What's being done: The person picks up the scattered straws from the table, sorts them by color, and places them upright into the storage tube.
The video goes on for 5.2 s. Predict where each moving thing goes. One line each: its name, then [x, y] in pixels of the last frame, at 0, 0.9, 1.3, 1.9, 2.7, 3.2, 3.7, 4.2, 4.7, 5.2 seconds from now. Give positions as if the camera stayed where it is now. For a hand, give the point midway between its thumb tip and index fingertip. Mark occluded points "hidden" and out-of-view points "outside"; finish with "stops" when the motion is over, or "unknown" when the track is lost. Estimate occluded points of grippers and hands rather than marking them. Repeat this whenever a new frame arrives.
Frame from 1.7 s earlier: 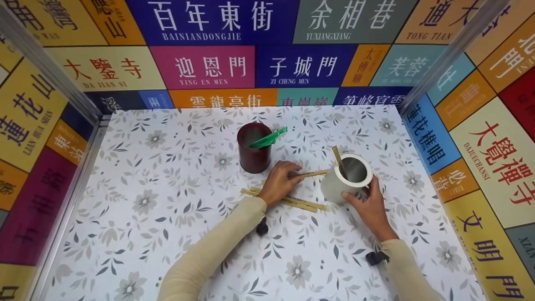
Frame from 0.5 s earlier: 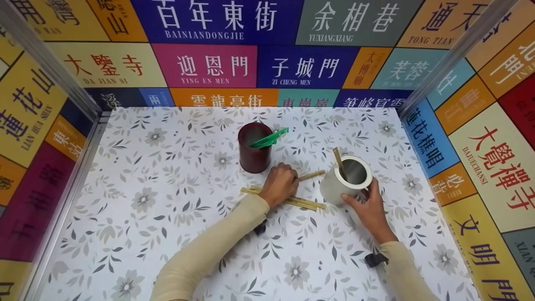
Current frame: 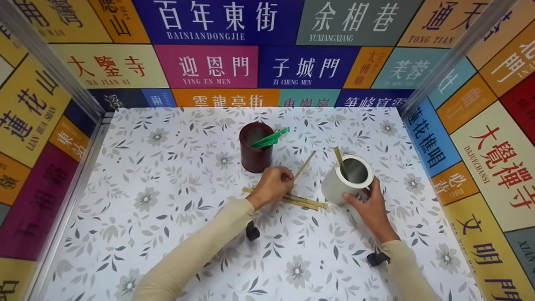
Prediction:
gold wrapped straw: [298, 173] [320, 161] [328, 153] [336, 162] [342, 164] stops
left hand: [298, 178] [325, 159] [334, 152] [342, 160] [338, 167] [312, 178] [294, 188] [289, 195] [285, 195] [280, 193]

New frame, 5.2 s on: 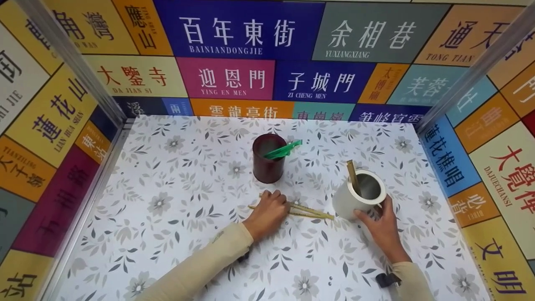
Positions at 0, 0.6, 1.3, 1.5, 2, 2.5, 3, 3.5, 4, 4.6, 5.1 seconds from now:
gold wrapped straw: [288, 212] [300, 206] [333, 180] [336, 171] [331, 156] [344, 166] [351, 174] [356, 176] stops
left hand: [290, 205] [305, 203] [336, 182] [341, 174] [341, 159] [352, 168] [357, 178] [349, 185] [324, 198] [306, 202] [301, 202]

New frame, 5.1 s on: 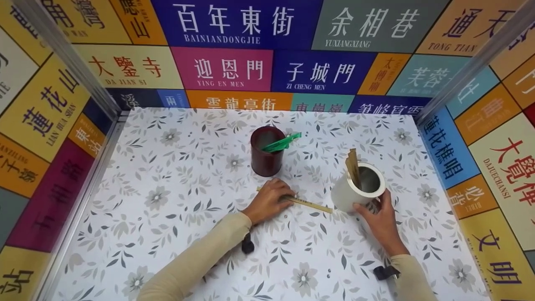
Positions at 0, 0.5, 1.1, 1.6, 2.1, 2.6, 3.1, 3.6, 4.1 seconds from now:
gold wrapped straw: [294, 200] [295, 200] [293, 203] [303, 202] [327, 195] [362, 178] [370, 160] [367, 173] [362, 170]
left hand: [300, 195] [299, 196] [296, 197] [303, 198] [325, 195] [359, 180] [372, 163] [368, 172] [366, 173]

